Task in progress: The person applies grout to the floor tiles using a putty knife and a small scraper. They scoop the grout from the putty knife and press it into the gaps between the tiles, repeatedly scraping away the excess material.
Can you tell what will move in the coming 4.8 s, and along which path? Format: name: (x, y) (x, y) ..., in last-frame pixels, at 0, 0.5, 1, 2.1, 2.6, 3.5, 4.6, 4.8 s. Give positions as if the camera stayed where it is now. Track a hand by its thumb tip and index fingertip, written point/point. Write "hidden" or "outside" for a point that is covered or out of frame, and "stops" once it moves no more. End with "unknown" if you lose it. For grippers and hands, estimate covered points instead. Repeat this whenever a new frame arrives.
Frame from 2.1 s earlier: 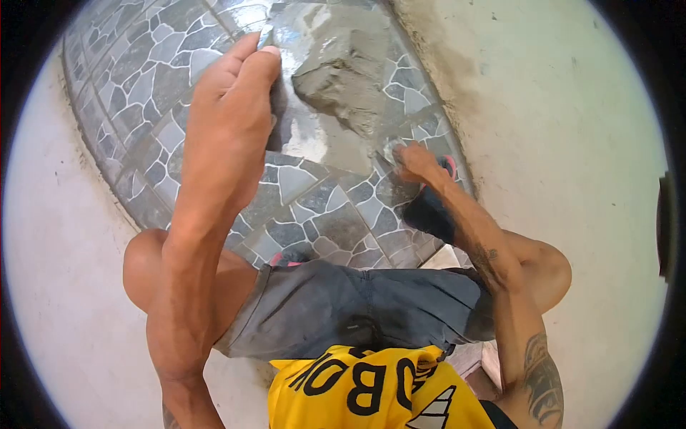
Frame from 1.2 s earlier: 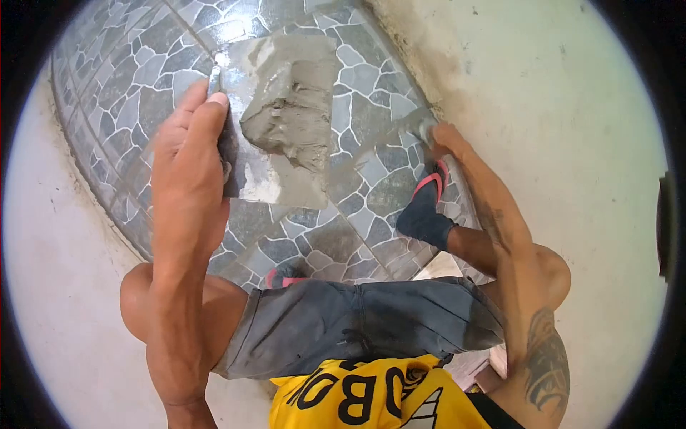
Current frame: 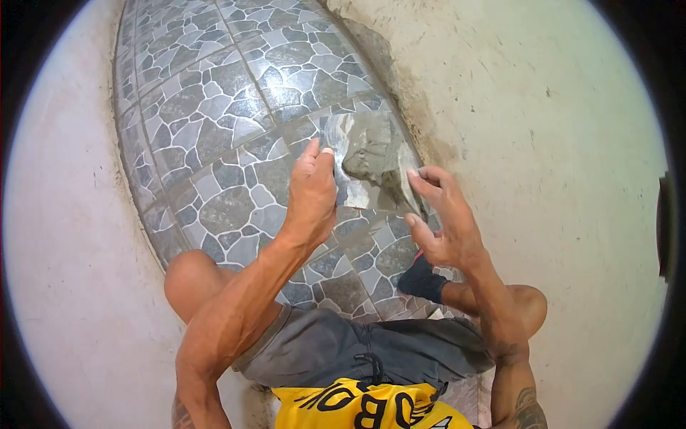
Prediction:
wide metal putty knife loaded with grout: (362, 159) (345, 151) (360, 163) (351, 158) (344, 151) (338, 155) (356, 176) (362, 177)
small dark rubber scraper: (413, 187) (430, 181) (430, 192) (421, 186) (416, 203) (438, 191) (428, 195) (427, 190)
left hand: (334, 150)/(348, 136) (319, 143)/(330, 133) (337, 150)/(350, 142) (327, 150)/(339, 144) (316, 142)/(328, 139) (310, 141)/(320, 134) (329, 155)/(327, 146) (332, 154)/(328, 142)
right hand: (417, 219)/(414, 175) (466, 188)/(430, 178) (465, 204)/(444, 190) (450, 204)/(438, 187) (446, 208)/(430, 200) (439, 195)/(445, 192) (426, 189)/(432, 193) (428, 187)/(433, 192)

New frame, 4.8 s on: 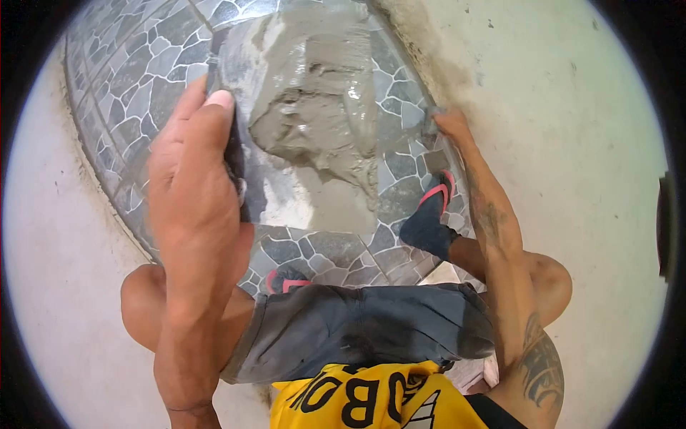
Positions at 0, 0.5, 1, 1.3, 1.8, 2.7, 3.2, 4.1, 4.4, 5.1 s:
wide metal putty knife loaded with grout: (298, 120) (296, 131) (285, 130) (293, 94) (272, 82) (225, 98) (214, 101) (240, 120) (248, 127) (225, 122)
small dark rubber scraper: (433, 121) (431, 121) (435, 122) (410, 134) (329, 199) (417, 178) (341, 166) (460, 192) (438, 203) (457, 163)
left hand: (214, 96)/(234, 72) (204, 107)/(240, 77) (189, 105)/(221, 76) (204, 70)/(236, 51) (200, 76)/(228, 52) (178, 110)/(204, 80) (154, 119)/(182, 68) (168, 116)/(203, 84) (177, 121)/(215, 98) (169, 126)/(191, 114)
right hand: (434, 118)/(441, 124) (437, 115)/(444, 125) (434, 125)/(437, 122) (409, 141)/(410, 134) (329, 207)/(332, 196) (423, 233)/(513, 149) (373, 197)/(328, 191) (512, 258)/(487, 148) (481, 262)/(466, 182) (505, 209)/(479, 123)

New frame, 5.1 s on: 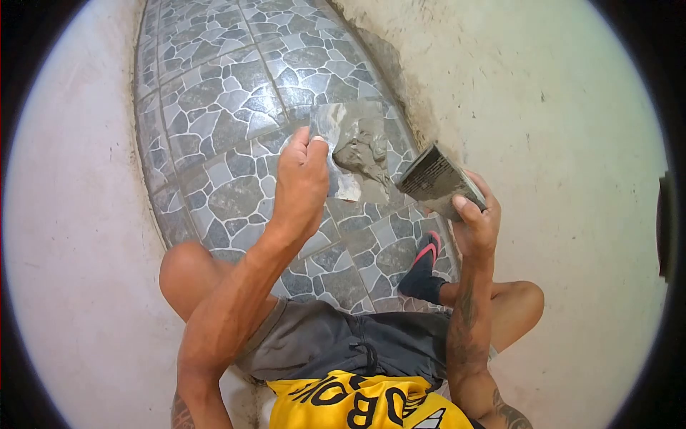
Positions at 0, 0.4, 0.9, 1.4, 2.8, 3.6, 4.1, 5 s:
wide metal putty knife loaded with grout: (350, 151) (350, 151) (341, 142) (339, 143) (351, 151) (355, 146) (344, 143) (326, 131)
small dark rubber scraper: (439, 184) (442, 168) (422, 175) (413, 178) (435, 199) (438, 172) (427, 153) (396, 165)
left hand: (321, 142)/(334, 142) (325, 146)/(340, 136) (311, 134)/(327, 125) (307, 138)/(317, 143) (323, 135)/(337, 132) (329, 138)/(338, 130) (320, 139)/(332, 129) (301, 129)/(315, 121)
right hand: (459, 198)/(449, 170) (461, 194)/(451, 160) (438, 194)/(432, 169) (419, 204)/(426, 176) (449, 201)/(443, 200) (457, 180)/(438, 162) (441, 173)/(437, 151) (400, 198)/(406, 169)

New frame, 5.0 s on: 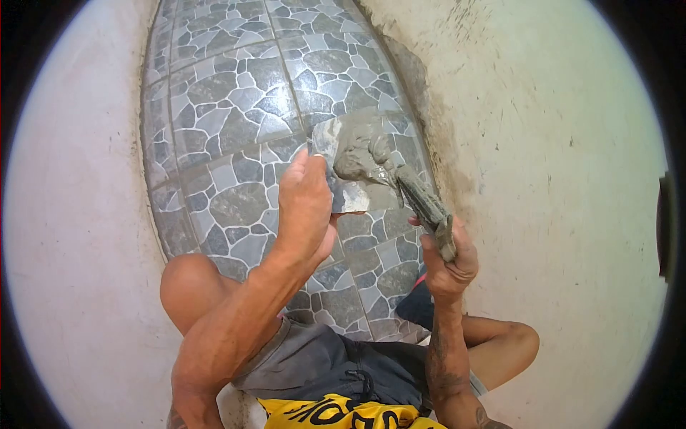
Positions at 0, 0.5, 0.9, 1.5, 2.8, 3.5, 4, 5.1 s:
wide metal putty knife loaded with grout: (354, 161) (347, 161) (346, 149) (360, 166) (352, 163) (344, 157) (357, 160) (360, 174)
small dark rubber scraper: (424, 208) (417, 209) (431, 202) (439, 221) (436, 206) (411, 211) (389, 231) (438, 222)
left hand: (326, 156)/(341, 146) (318, 158)/(331, 149) (312, 141)/(327, 128) (326, 150)/(341, 154) (322, 151)/(337, 145) (314, 152)/(328, 145) (321, 150)/(338, 144) (336, 152)/(330, 144)
right hand: (422, 243)/(437, 217) (422, 230)/(427, 206) (430, 226)/(432, 206) (447, 244)/(452, 217) (440, 229)/(442, 211) (403, 236)/(420, 209) (388, 237)/(395, 214) (438, 227)/(440, 223)

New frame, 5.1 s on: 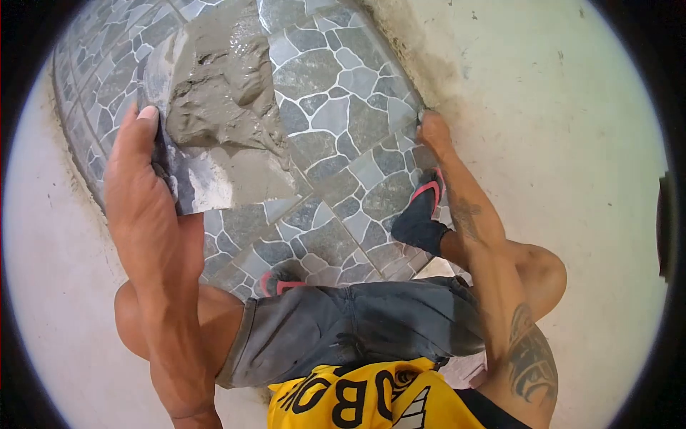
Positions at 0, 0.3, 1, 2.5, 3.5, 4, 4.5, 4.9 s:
wide metal putty knife loaded with grout: (217, 109) (222, 104) (237, 116) (234, 74) (188, 99) (206, 87) (194, 85) (187, 98)
small dark rubber scraper: (421, 120) (437, 128) (432, 120) (334, 183) (352, 167) (322, 204) (352, 167) (398, 111)
left hand: (140, 114)/(161, 95) (139, 109)/(166, 83) (147, 109)/(172, 85) (151, 75)/(175, 68) (130, 107)/(154, 101) (154, 93)/(165, 88) (152, 101)/(171, 96) (145, 111)/(169, 78)
right hand: (422, 127)/(424, 121) (437, 136)/(439, 137) (432, 121)/(437, 128) (337, 192)/(340, 183) (350, 174)/(354, 161) (329, 215)/(326, 208) (370, 170)/(355, 147) (417, 162)/(422, 90)

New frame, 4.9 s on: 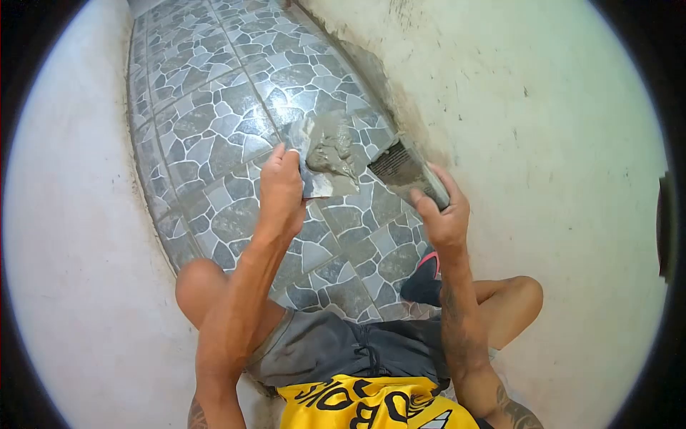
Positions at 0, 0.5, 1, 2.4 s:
wide metal putty knife loaded with grout: (320, 154) (313, 159) (309, 147) (307, 143)
small dark rubber scraper: (408, 175) (367, 194) (395, 190) (413, 193)
left hand: (298, 152)/(311, 141) (290, 155)/(302, 144) (278, 145)/(290, 132) (290, 135)/(289, 126)
right hand: (416, 194)/(418, 167) (376, 211)/(370, 179) (405, 213)/(401, 184) (441, 209)/(431, 198)

